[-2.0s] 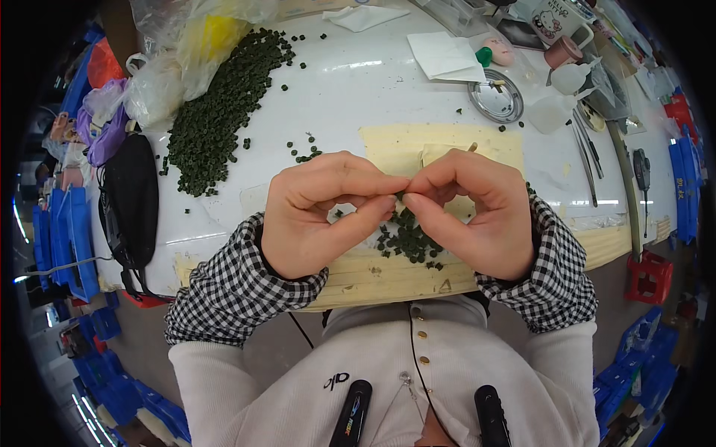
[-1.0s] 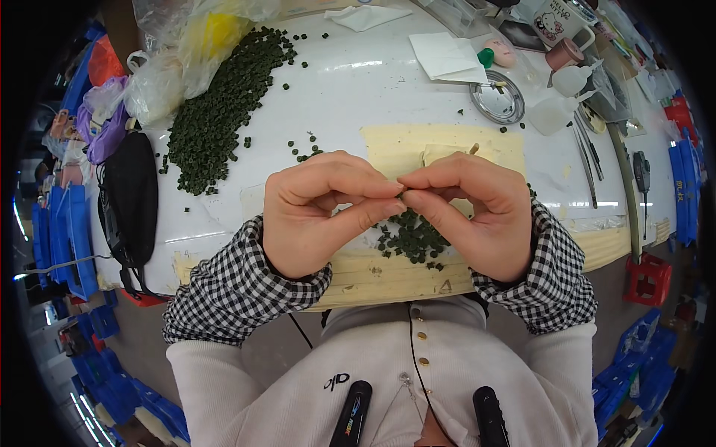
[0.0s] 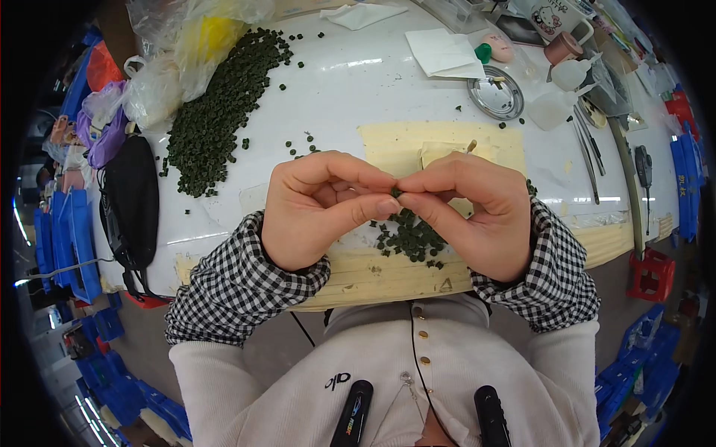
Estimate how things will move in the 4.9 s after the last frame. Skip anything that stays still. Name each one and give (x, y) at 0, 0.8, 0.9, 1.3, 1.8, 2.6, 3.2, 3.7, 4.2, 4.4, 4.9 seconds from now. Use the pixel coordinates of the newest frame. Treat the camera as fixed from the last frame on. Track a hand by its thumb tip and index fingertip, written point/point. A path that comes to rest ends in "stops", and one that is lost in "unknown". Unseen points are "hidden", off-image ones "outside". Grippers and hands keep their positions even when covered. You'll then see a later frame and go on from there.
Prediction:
left hand: (382, 207)/(386, 186) (374, 197)/(378, 175) (377, 201)/(381, 179) (377, 208)/(385, 186) (381, 202)/(384, 186) (370, 180)/(381, 173) (370, 180)/(376, 177) (382, 196)/(382, 182) (383, 206)/(385, 186) (380, 206)/(385, 188) (381, 214)/(384, 197)
right hand: (412, 201)/(404, 184) (420, 199)/(406, 178) (421, 199)/(408, 178) (424, 200)/(414, 184) (425, 192)/(419, 177) (433, 188)/(414, 170) (427, 181)/(417, 161) (423, 195)/(410, 179) (421, 199)/(411, 180) (419, 198)/(407, 182) (419, 202)/(404, 187)

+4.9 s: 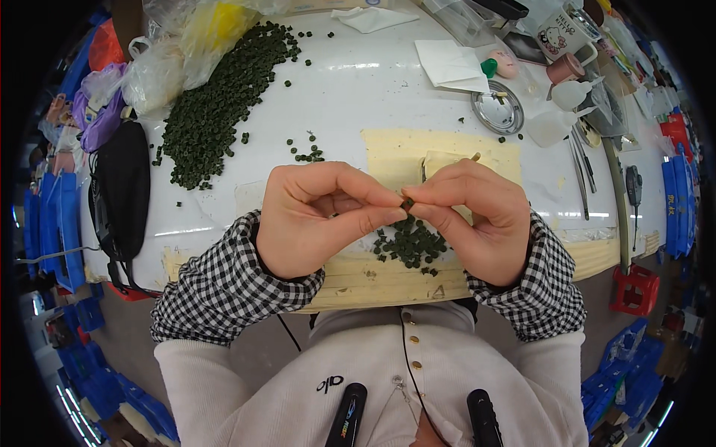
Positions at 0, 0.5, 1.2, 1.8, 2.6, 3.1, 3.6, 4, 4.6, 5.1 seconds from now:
small dark green plastic part: (406, 203) (397, 189) (396, 173) (396, 176) (397, 175) (398, 175) (414, 205) (414, 208) (413, 209) (401, 185)
small dark green plastic cap: (408, 203) (400, 189) (400, 172) (398, 176) (399, 175) (402, 175) (416, 206) (416, 209) (416, 210) (405, 185)
thin glue applicator needle: (475, 158) (475, 158) (475, 158) (475, 158) (463, 160) (464, 165) (448, 200) (437, 202) (436, 201) (476, 161)
left hand: (383, 219)/(387, 202) (377, 202)/(383, 181) (374, 190)/(384, 167) (375, 190)/(385, 174) (372, 189)/(382, 173) (374, 192)/(384, 175) (386, 214)/(400, 199) (389, 216)/(402, 203) (388, 216)/(402, 203) (379, 198)/(391, 182)
right hand: (421, 210)/(409, 194) (420, 211)/(397, 176) (423, 204)/(401, 167) (422, 207)/(399, 173) (471, 161)/(477, 154) (482, 165)/(483, 155) (468, 190)/(467, 173) (462, 190)/(453, 177) (464, 187)/(454, 173) (491, 145)/(500, 145)

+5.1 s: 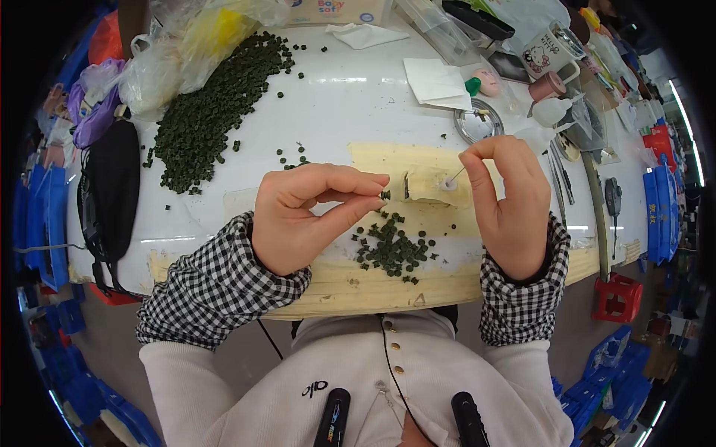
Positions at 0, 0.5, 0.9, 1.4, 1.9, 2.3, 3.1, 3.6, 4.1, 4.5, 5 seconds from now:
small dark green plastic part: (385, 196) (379, 180) (381, 187) (381, 189) (383, 187) hidden hidden hidden hidden hidden hidden
small dark green plastic cap: (388, 196) (383, 180) (383, 186) (384, 189) (385, 187) hidden hidden hidden hidden hidden hidden
left hand: (363, 208)/(376, 193) (355, 194)/(368, 177) (355, 198)/(372, 184) (357, 199)/(373, 185) (358, 200)/(372, 183) (366, 231)/(376, 222) (320, 228)/(320, 215) (324, 233)/(332, 220) (322, 189)/(323, 183) (355, 177)/(356, 165) (394, 164)/(407, 149)
right hand: (471, 160)/(479, 159) (419, 215)/(400, 174) (409, 224)/(385, 186) (410, 223)/(386, 189) (415, 220)/(390, 186) (469, 203)/(462, 162) (512, 233)/(513, 220) (504, 207)/(507, 203) (513, 196)/(517, 190) (498, 219)/(493, 199) (442, 188)/(433, 164)

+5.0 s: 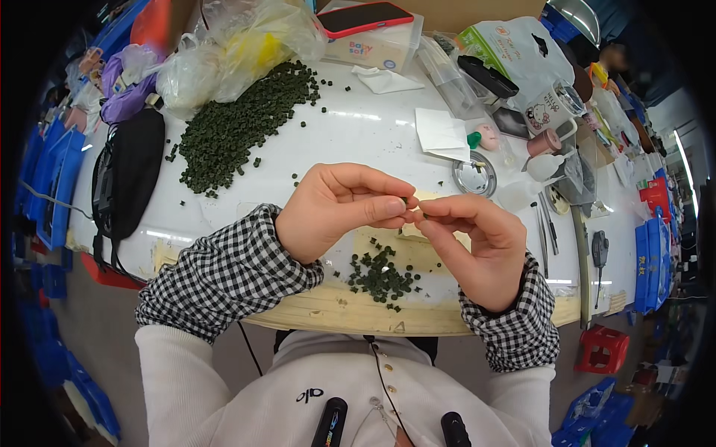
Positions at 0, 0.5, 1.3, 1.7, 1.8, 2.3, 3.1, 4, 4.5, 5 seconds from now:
small dark green plastic part: (404, 202) (400, 211) (407, 229) (411, 227) (411, 225) (405, 224) (409, 224) (404, 221) (403, 225) (399, 212)
small dark green plastic cap: hidden (420, 218) (412, 228) (415, 226) (416, 225) (409, 224) (413, 223) (406, 221) (405, 225) (402, 212)
left hand: (392, 201)/(405, 190) (386, 215)/(397, 202) (391, 241)/(395, 221) (389, 238)/(398, 224) (387, 236)/(399, 221) (384, 230)/(395, 218) (386, 235)/(398, 216) (382, 235)/(392, 216) (383, 229)/(396, 217) (384, 223)/(392, 208)
right hand: (430, 226)/(424, 205) (426, 230)/(419, 205) (418, 235)/(412, 214) (421, 237)/(415, 214) (421, 237)/(417, 212) (415, 236)/(413, 211) (418, 233)/(411, 209) (417, 235)/(408, 207) (416, 237)/(406, 212) (411, 239)/(405, 207)

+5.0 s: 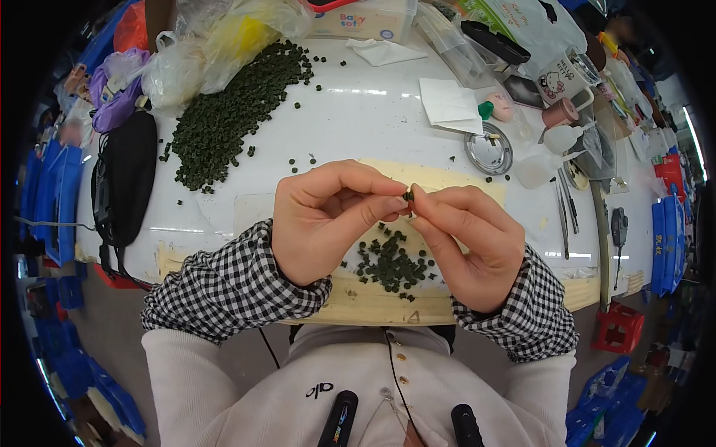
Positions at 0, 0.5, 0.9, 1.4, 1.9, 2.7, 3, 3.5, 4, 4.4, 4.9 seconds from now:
thin glue applicator needle: hidden hidden hidden hidden (453, 199) (446, 217) (442, 217) (461, 197) (453, 199) stops
small dark green plastic part: (407, 197) (408, 192) (405, 190) (404, 190) (406, 190) (416, 219) (416, 221) (414, 217) (406, 194) stops
small dark green plastic cap: (411, 197) (411, 192) (408, 190) (408, 190) (409, 190) (419, 219) (420, 221) (417, 217) (409, 194) stops
left hand: (390, 209)/(399, 192) (391, 210)/(401, 186) (390, 204)/(399, 183) (390, 204)/(399, 184) (391, 204)/(397, 187) (394, 228)/(409, 212) (395, 231)/(409, 215) (392, 228)/(407, 212) (391, 209)/(400, 190) stops
right hand: (422, 226)/(414, 191) (422, 224)/(415, 184) (420, 225)/(410, 185) (421, 224)/(410, 186) (475, 197)/(480, 176) (464, 209)/(464, 196) (457, 210)/(460, 199) (484, 186)/(490, 186) (458, 201)/(458, 175) (432, 226)/(415, 188) (431, 226)/(411, 191)

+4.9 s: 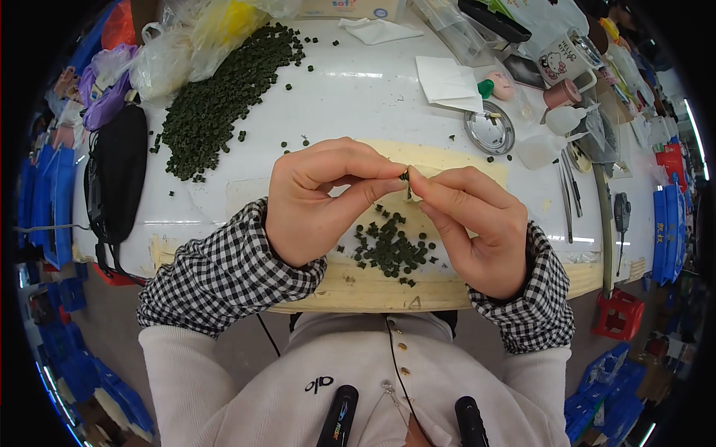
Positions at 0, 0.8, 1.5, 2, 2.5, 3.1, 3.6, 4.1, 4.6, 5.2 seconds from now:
left hand: (387, 190)/(402, 173) (387, 187)/(399, 170) (363, 192)/(372, 183) (326, 161)/(321, 154) (361, 204)/(358, 195) (326, 184)/(321, 175) (374, 200)/(381, 188) (381, 210)/(398, 190) (383, 219)/(396, 202) (382, 213)/(393, 152)
right hand: (432, 207)/(411, 170) (443, 198)/(428, 161) (512, 212)/(515, 208) (510, 203)/(515, 201) (519, 206)/(524, 202) (453, 218)/(448, 200) (429, 217)/(426, 202) (423, 214)/(424, 200) (420, 215)/(425, 203) (417, 217)/(419, 202)

